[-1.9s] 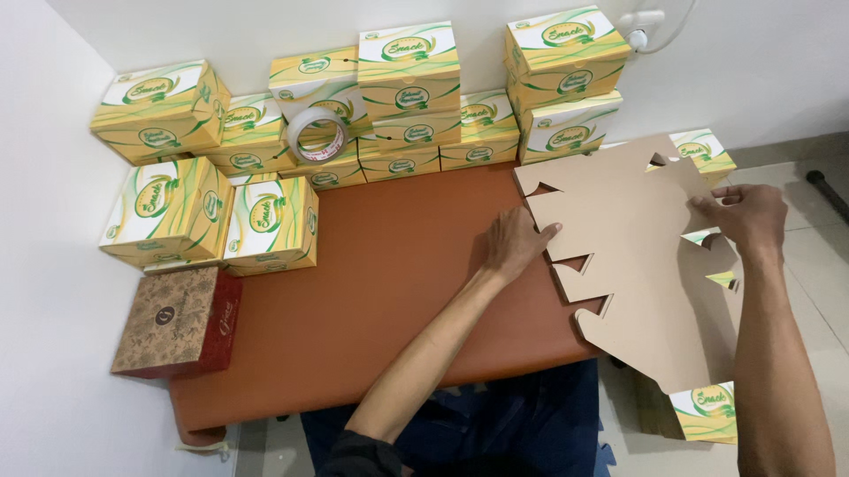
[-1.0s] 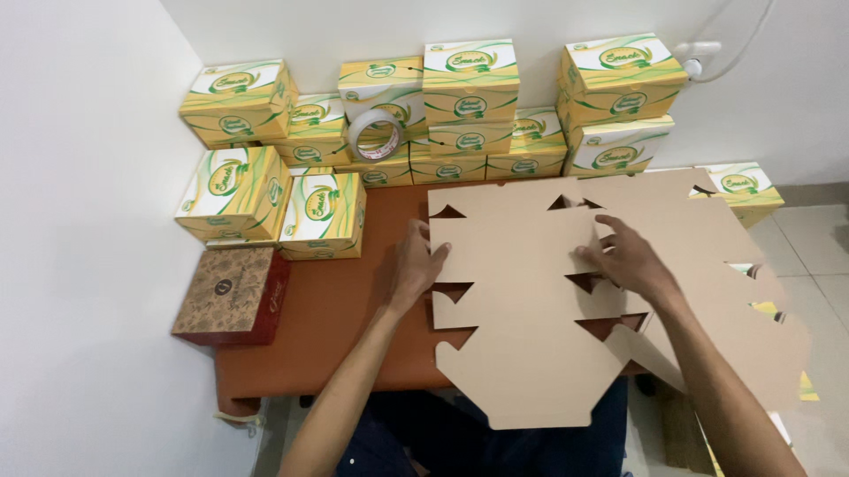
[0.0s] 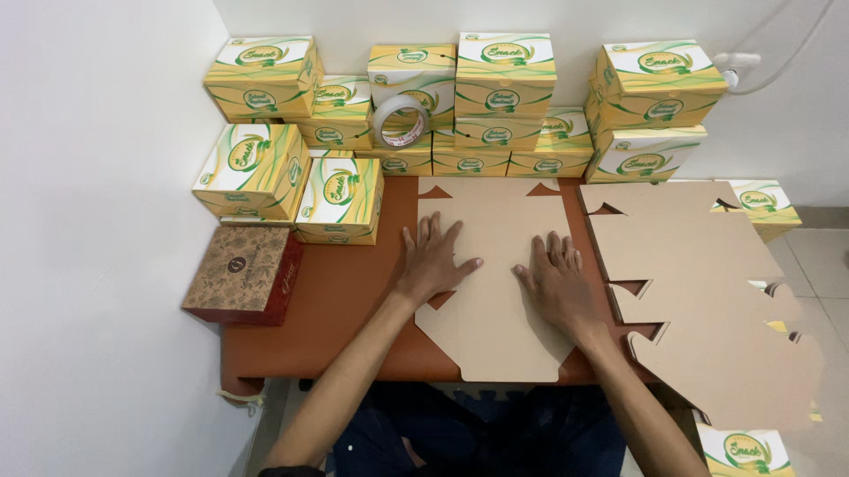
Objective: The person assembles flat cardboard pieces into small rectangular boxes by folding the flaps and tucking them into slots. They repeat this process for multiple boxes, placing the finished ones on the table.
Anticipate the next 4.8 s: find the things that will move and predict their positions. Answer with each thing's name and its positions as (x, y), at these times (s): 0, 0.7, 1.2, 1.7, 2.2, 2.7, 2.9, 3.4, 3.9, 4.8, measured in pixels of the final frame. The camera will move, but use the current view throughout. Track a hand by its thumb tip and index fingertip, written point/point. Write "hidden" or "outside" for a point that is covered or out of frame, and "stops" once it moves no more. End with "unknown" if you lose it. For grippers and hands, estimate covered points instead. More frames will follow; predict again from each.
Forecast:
left hand: (478, 260)/(459, 224) (507, 288)/(489, 247) (530, 339)/(521, 289) (528, 340)/(524, 290) (504, 340)/(499, 276) (502, 341)/(505, 284) (499, 336)/(505, 283) (406, 321)/(429, 310) (423, 307)/(431, 303) (417, 314)/(413, 306)
right hand: (517, 262)/(535, 241) (533, 326)/(582, 294) (555, 326)/(594, 276) (549, 327)/(559, 281) (504, 335)/(525, 300) (516, 332)/(519, 303) (525, 337)/(519, 306) (523, 338)/(498, 316) (508, 337)/(494, 313) (496, 387)/(495, 317)

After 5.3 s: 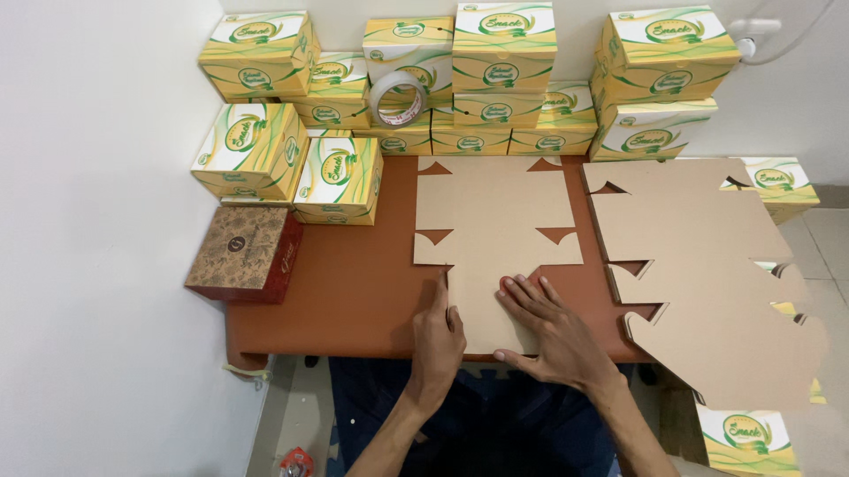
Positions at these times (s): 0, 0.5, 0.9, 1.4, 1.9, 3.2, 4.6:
left hand: (450, 309)/(445, 266) (485, 323)/(480, 281) (497, 331)/(483, 285) (493, 329)/(489, 285) (466, 312)/(475, 268) (476, 348)/(479, 324) (500, 334)/(471, 315)
right hand: (493, 355)/(495, 289) (503, 348)/(502, 284) (505, 342)/(502, 284) (503, 343)/(500, 291) (525, 318)/(520, 276) (528, 347)/(532, 325) (509, 333)/(531, 318)

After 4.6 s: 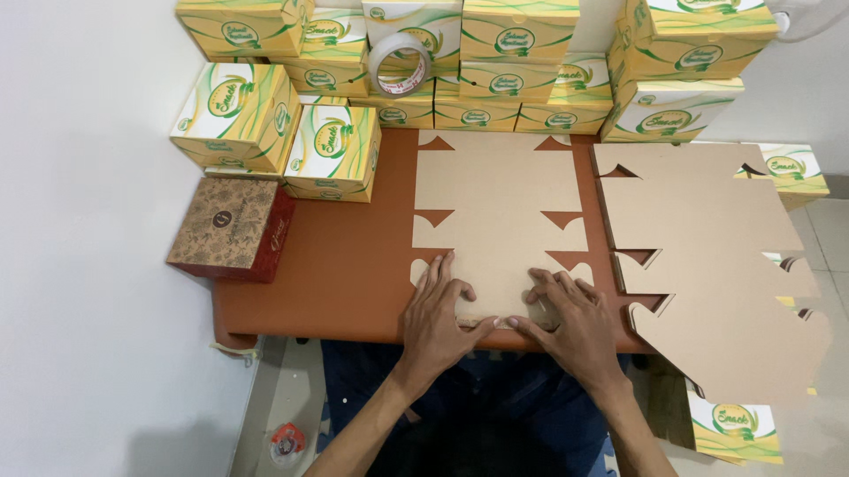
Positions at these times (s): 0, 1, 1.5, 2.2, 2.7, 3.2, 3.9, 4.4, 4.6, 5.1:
die-cut cardboard box blank with red and floral print: (499, 228) (499, 230) (500, 284) (498, 299) (505, 261) (500, 252) (498, 250) (490, 268) (488, 275) (493, 258)
left hand: (500, 321)/(471, 300) (476, 354)/(482, 298) (443, 416)/(459, 343) (431, 328)/(446, 323) (440, 287)/(440, 296) (443, 265)/(438, 265) (444, 257)/(434, 257) (430, 293)/(408, 282) (437, 315)/(446, 310) (400, 290)/(449, 298)
right hand: (509, 320)/(532, 305) (522, 353)/(525, 303) (565, 369)/(538, 368) (584, 368)/(590, 307) (564, 306)/(564, 306) (554, 273)/(608, 235) (502, 284)/(511, 266) (583, 307)/(610, 254) (575, 305)/(558, 297) (549, 303)/(578, 267)

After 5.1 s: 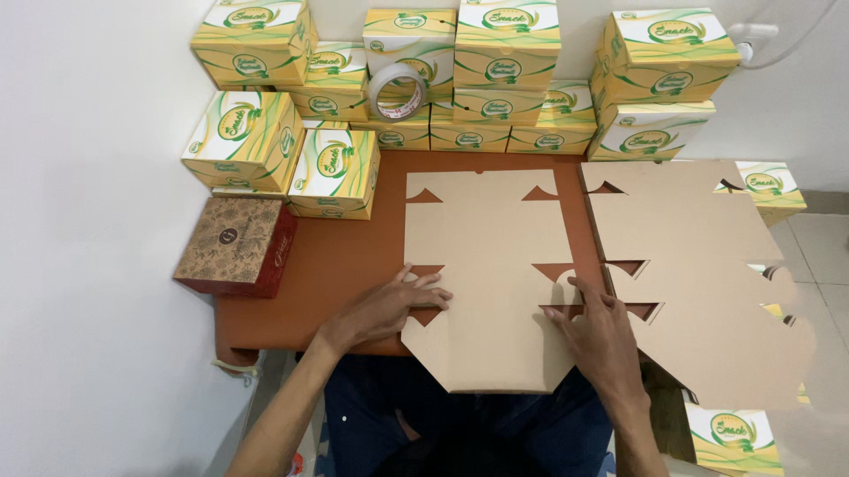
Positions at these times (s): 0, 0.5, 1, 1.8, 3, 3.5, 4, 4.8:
die-cut cardboard box blank with red and floral print: (490, 273) (490, 247) (488, 244) (486, 243) (488, 247) stops
left hand: (401, 306)/(449, 313) (428, 274)/(452, 274) (494, 313)/(505, 275) (498, 309)/(514, 262) (407, 259)/(421, 246) (429, 228)/(418, 242) (441, 240)/(446, 240) (492, 285)/(475, 249)
right hand: (545, 316)/(572, 280) (537, 285)/(569, 241) (533, 279)/(573, 229) (530, 261)/(543, 208) (490, 276)/(489, 249) (486, 281)/(482, 254) (484, 281)/(479, 256) (492, 279)/(503, 243)

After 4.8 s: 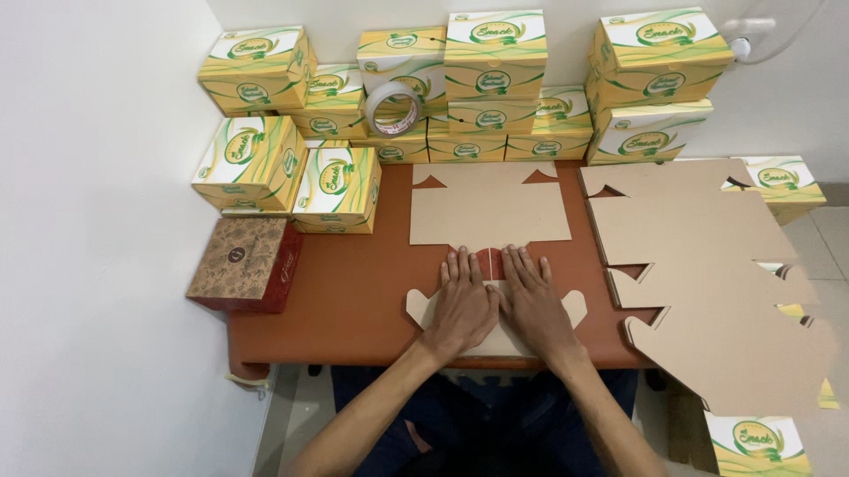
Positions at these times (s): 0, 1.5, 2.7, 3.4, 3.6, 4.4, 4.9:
die-cut cardboard box blank with red and floral print: (491, 254) (488, 258) (504, 301) (491, 267) (494, 269) (489, 263) (491, 262)
left hand: (490, 294)/(473, 258) (399, 348)/(441, 302) (437, 336)/(461, 325) (447, 283)/(446, 278) (453, 286)/(442, 275) (460, 308)/(439, 259) (461, 305)/(440, 257)
right hand: (490, 288)/(501, 251) (590, 320)/(564, 294) (604, 332)/(614, 336) (529, 294)/(582, 237) (532, 302)/(551, 266) (494, 300)/(499, 270) (494, 301)/(499, 270)

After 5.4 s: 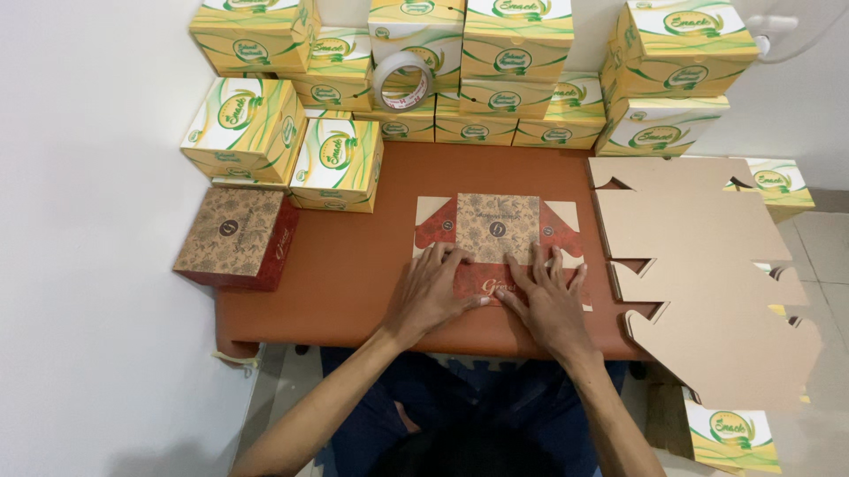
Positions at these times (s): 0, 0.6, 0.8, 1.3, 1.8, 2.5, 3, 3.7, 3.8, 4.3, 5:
left hand: (483, 305)/(474, 261) (480, 305)/(475, 264) (481, 303)/(476, 262) (478, 296)/(473, 257) (452, 274)/(445, 190) (458, 267)/(455, 197) (450, 258)/(450, 242) (434, 265)/(460, 261) (418, 274)/(458, 270) (409, 296)/(457, 277) (495, 298)/(501, 263)
right hand: (496, 293)/(504, 258) (502, 293)/(505, 259) (503, 292)/(503, 258) (507, 286)/(511, 256) (529, 283)/(544, 200) (541, 273)/(565, 228) (547, 273)/(564, 263) (588, 295)/(545, 268) (588, 296)/(541, 275) (552, 293)/(514, 264) (555, 298)/(509, 267)

